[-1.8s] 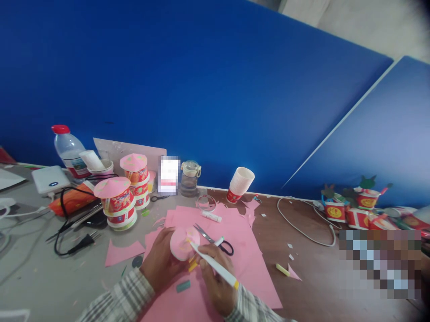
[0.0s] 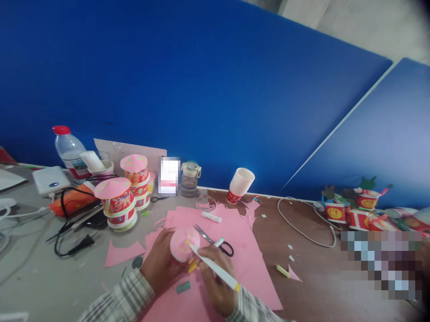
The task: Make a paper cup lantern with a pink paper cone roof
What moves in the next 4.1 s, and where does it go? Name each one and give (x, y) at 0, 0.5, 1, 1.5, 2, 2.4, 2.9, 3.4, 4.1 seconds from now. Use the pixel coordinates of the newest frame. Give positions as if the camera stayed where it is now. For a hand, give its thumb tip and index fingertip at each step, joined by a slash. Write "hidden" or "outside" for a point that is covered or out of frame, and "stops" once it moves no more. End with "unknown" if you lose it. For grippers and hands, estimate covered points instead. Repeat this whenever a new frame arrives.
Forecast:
white marker with yellow end: (215, 267) (211, 266) (210, 266) (211, 268) (210, 268) (211, 268) (211, 269) (220, 268) (223, 272)
right hand: (202, 261)/(198, 255) (199, 260)/(195, 253) (199, 259)/(194, 252) (197, 260)/(193, 253) (198, 260)/(194, 253) (199, 261)/(195, 254) (199, 263)/(195, 255) (207, 260)/(201, 255) (211, 266)/(204, 257)

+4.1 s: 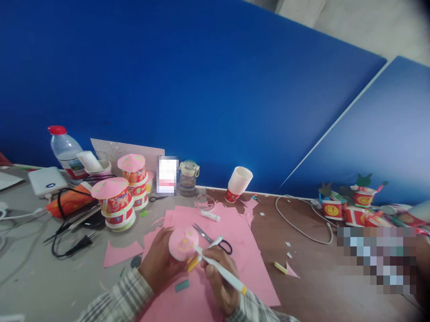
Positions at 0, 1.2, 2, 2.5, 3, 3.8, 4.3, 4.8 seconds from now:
white marker with yellow end: (221, 270) (221, 271) (214, 272) stops
left hand: (190, 260)/(187, 233) (190, 265)/(182, 226) (192, 261)/(189, 244) stops

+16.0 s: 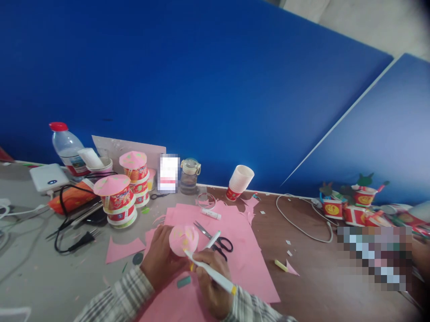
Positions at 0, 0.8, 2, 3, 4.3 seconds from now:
white marker with yellow end: (210, 272) (205, 272) (206, 271) (212, 271) (220, 259)
left hand: (190, 258)/(187, 238) (185, 252)/(186, 237) (186, 252)/(187, 237) (190, 256)/(187, 240) (187, 249)/(181, 221)
right hand: (200, 264)/(194, 258) (193, 265)/(188, 259) (194, 265)/(189, 259) (200, 264)/(195, 259) (207, 252)/(208, 237)

